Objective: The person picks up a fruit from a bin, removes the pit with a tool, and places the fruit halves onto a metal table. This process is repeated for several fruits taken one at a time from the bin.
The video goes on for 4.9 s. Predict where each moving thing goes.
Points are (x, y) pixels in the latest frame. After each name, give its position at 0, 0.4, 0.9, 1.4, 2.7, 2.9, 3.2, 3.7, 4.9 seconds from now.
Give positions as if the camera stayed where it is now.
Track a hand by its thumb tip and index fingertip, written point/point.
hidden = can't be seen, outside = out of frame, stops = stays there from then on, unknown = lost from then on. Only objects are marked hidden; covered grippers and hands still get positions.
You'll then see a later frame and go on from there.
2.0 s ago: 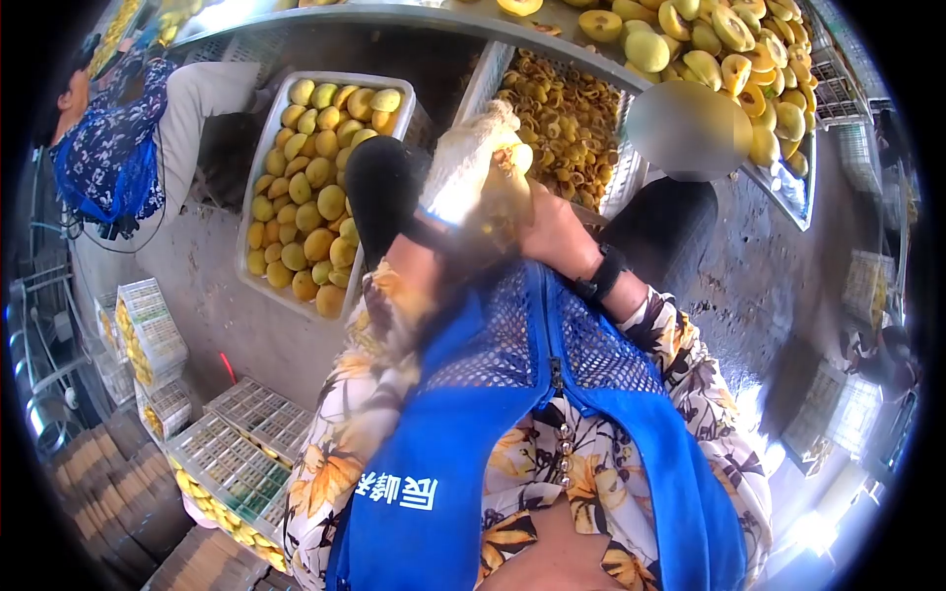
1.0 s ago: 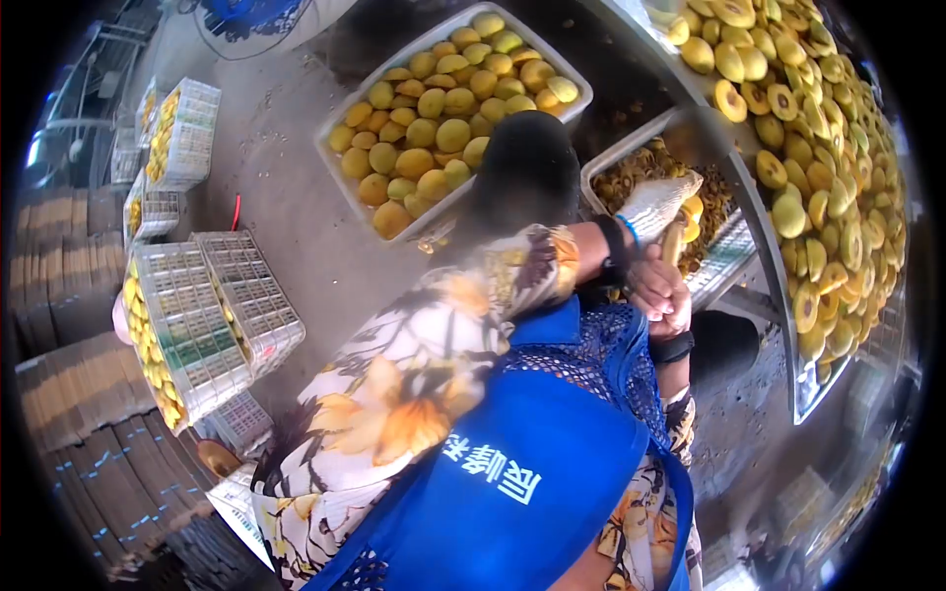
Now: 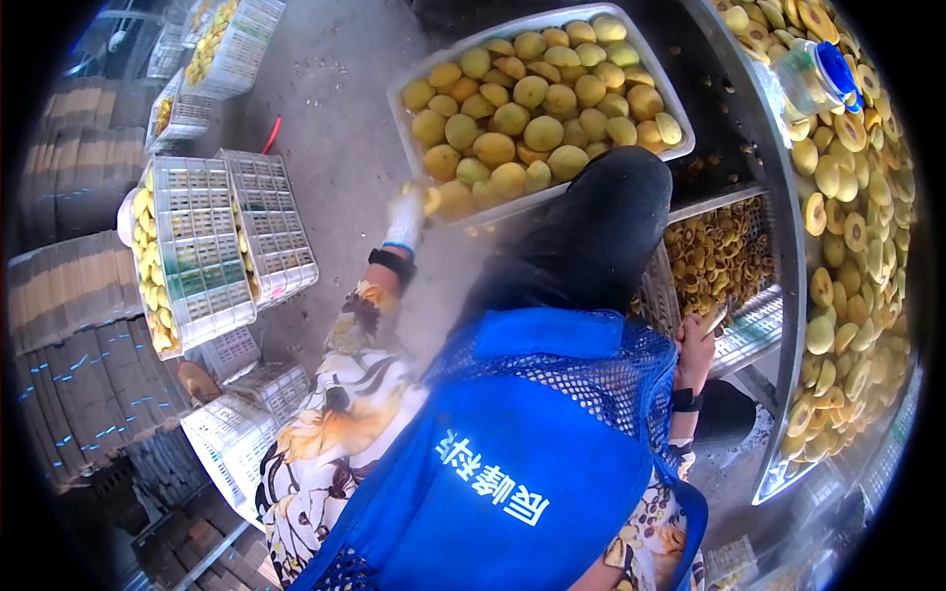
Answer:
wooden-handled pitting knife: (712, 316) (710, 312) (708, 313) (714, 304) (709, 302) (706, 301) (708, 300) (708, 294) (711, 288)
left hand: (421, 181)/(422, 191) (439, 163)/(421, 159) (470, 174)/(455, 164) (456, 118)/(442, 106) (483, 120)/(492, 93) (489, 116)/(494, 104) (496, 130)/(484, 120) (507, 125)/(487, 111) (517, 69)/(485, 42)
right hand: (690, 318)/(690, 317) (685, 314)/(686, 312) (687, 310)/(687, 309) (689, 307)/(689, 304) (685, 304)/(687, 301) (684, 303)/(686, 300) (685, 302)/(687, 299) (688, 294)/(687, 293) (691, 289)/(691, 290)

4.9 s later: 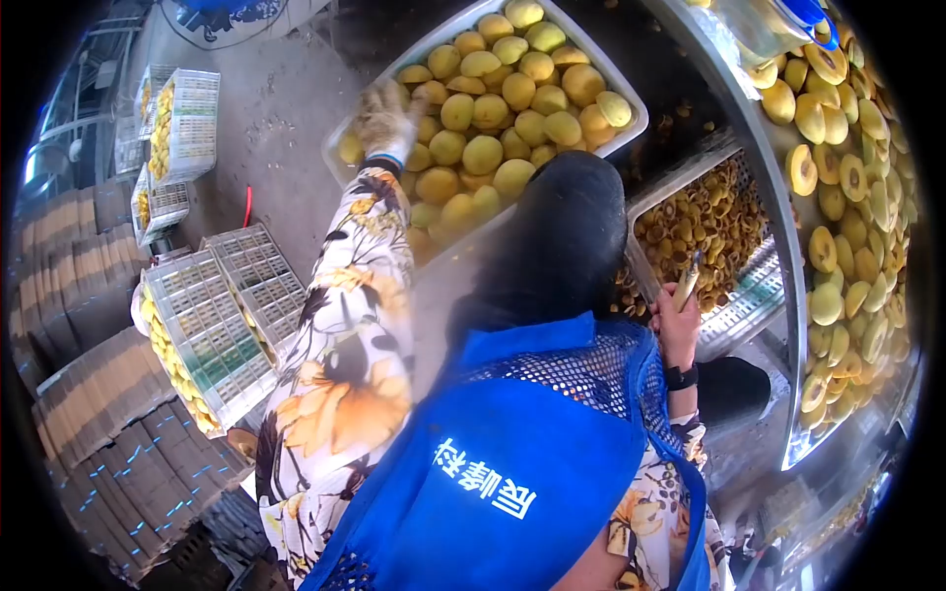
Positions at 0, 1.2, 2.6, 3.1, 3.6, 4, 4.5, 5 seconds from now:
wooden-handled pitting knife: (686, 284) (694, 251) (696, 267) (696, 271) (676, 263) (678, 259) (718, 275) (801, 231)
left hand: (425, 101)/(386, 83) (415, 122)/(404, 108) (464, 153)/(450, 143) (482, 149)/(472, 146) (474, 105)/(444, 88) (458, 120)/(441, 92) (456, 109)/(433, 84) (456, 102)/(438, 81)
right hand: (663, 290)/(664, 290) (667, 256)/(669, 257) (678, 270)/(679, 268) (680, 276)/(681, 275) (669, 275)/(674, 289) (667, 272)/(671, 274) (711, 282)/(725, 289) (816, 270)/(820, 263)

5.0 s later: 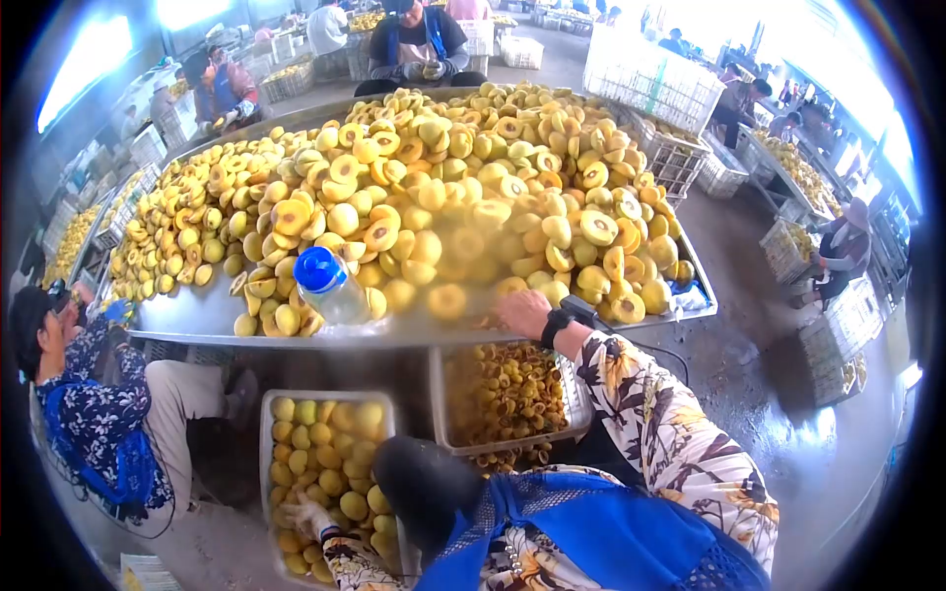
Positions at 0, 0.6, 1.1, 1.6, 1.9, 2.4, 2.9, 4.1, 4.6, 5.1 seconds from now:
wooden-handled pitting knife: (485, 319) (509, 319) (509, 319) (509, 319) (509, 319) hidden hidden hidden hidden hidden
left hand: (306, 495)/(287, 493) (459, 354)/(432, 327) (422, 302)/(422, 313) (421, 303)/(411, 320) (413, 318)/(408, 324) (357, 358)/(344, 374) outside outside unknown
right hand: (507, 320)/(506, 312) (700, 272)/(716, 262) (715, 288)/(716, 298) (711, 293)/(713, 309) (707, 284)/(707, 301) (702, 396)/(706, 393) (735, 382)/(732, 394) (733, 376)/(731, 384) (684, 380)/(683, 379) (637, 497)/(645, 481)

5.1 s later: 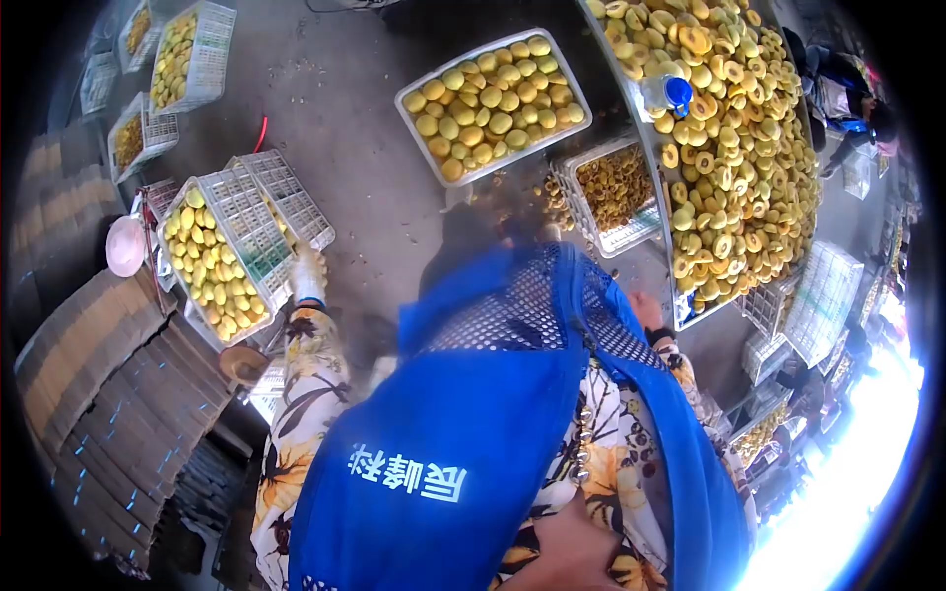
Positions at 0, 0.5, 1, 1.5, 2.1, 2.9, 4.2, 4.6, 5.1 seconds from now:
left hand: (307, 241)/(315, 260) (398, 317)/(396, 310) (343, 280)/(343, 278) (419, 198)/(420, 203) (447, 210)/(449, 202) (445, 193)/(446, 186) (451, 174)/(449, 175) (441, 174)/(436, 179) (448, 157)/(445, 160)
right hand: (627, 294)/(629, 296) (651, 289)/(650, 290) (583, 248)/(584, 240) (478, 157)/(475, 150) (454, 171)/(443, 164) (447, 174)/(453, 166) (460, 170)/(462, 170) (515, 182)/(516, 180) (472, 168)/(470, 161)

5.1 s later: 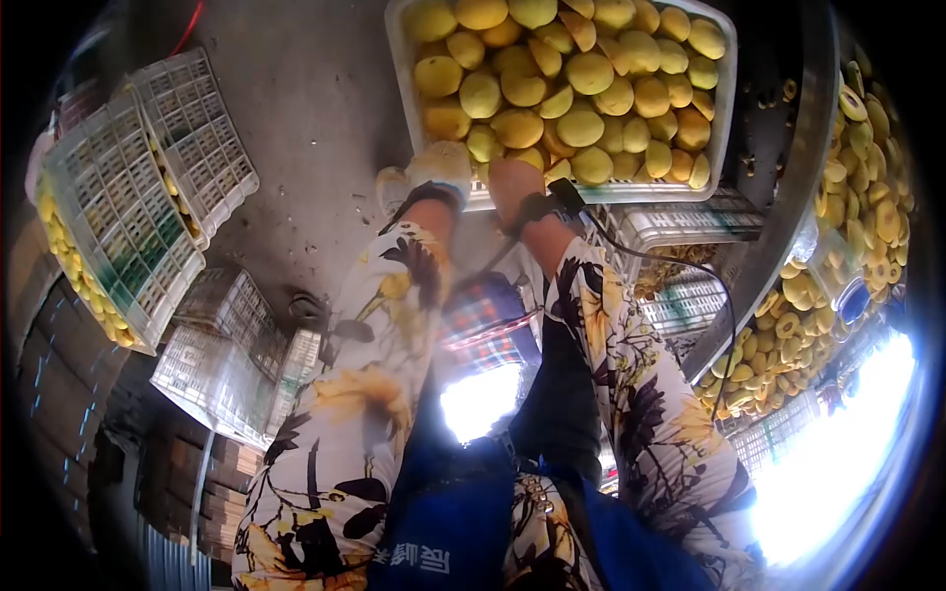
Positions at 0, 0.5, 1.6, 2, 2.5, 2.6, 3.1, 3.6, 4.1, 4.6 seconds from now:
wooden-handled pitting knife: hidden hidden hidden (751, 356) (751, 356) (751, 356) (750, 363) (774, 397) (767, 389) (745, 388)
yellow peach half: hidden hidden (766, 304) (766, 304) (766, 304) (766, 304) (759, 310) (777, 377) (772, 363) (754, 365)
left hand: (461, 162)/(451, 160) (463, 153)/(459, 154) (477, 199)/(462, 192) (478, 282)/(477, 273) (722, 333)/(718, 323) (771, 348)/(772, 342) (758, 315)/(767, 296) (791, 373)/(785, 365) (785, 356)/(781, 352) (776, 357)/(764, 351)
right hand: (499, 196)/(500, 179) (488, 190)/(488, 189) (507, 241)/(508, 229) (744, 360)/(747, 350) (729, 336)/(728, 330) (737, 342)/(736, 339) (732, 353)/(744, 355) (755, 392)/(764, 379) (741, 390)/(749, 378) (717, 393)/(722, 386)

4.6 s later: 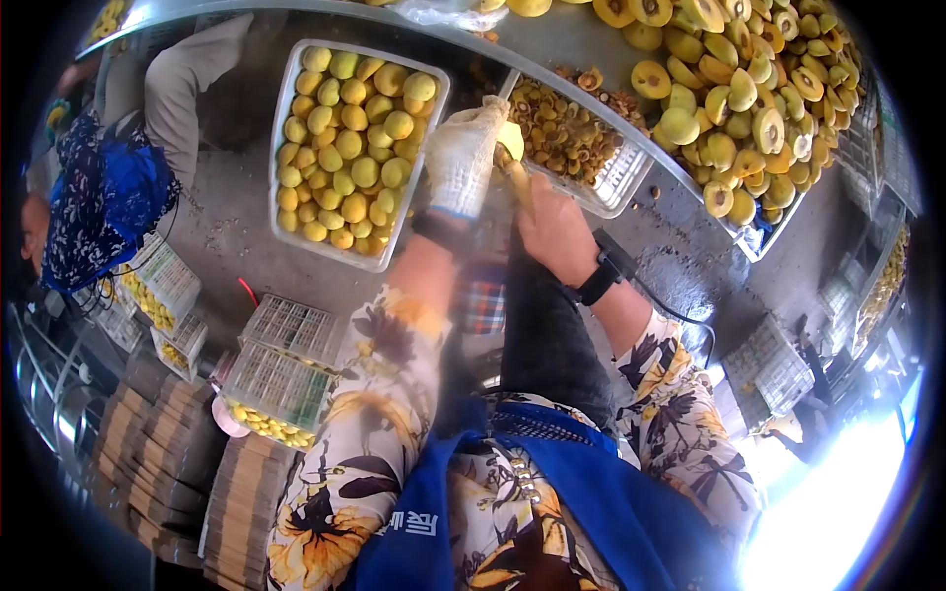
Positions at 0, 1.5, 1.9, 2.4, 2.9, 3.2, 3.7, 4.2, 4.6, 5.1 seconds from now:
wooden-handled pitting knife: (514, 174) (557, 188) (497, 218) (456, 234) (450, 226) (461, 188) (606, 90) (575, 109) (575, 109) hidden
yellow peach half: (508, 142) (475, 215) (374, 267) (359, 249) (376, 238) (379, 238) (362, 244) stops
left hand: (502, 107)/(508, 116) (439, 199)/(464, 202) (355, 253)/(367, 254) (367, 239)/(362, 241) (375, 241)/(373, 244) (382, 240)/(382, 242) (377, 278)/(391, 291) (359, 362)/(367, 363) (354, 362)/(361, 357) (355, 283)/(355, 280)
right hand: (524, 207)/(533, 191) (546, 199)/(550, 206) (500, 228)/(508, 232) (469, 246)/(478, 251) (463, 239)/(473, 239) (484, 205)/(497, 196) (625, 106)/(624, 89) (577, 230)/(579, 219) (503, 297)/(503, 290) (408, 283)/(413, 276)

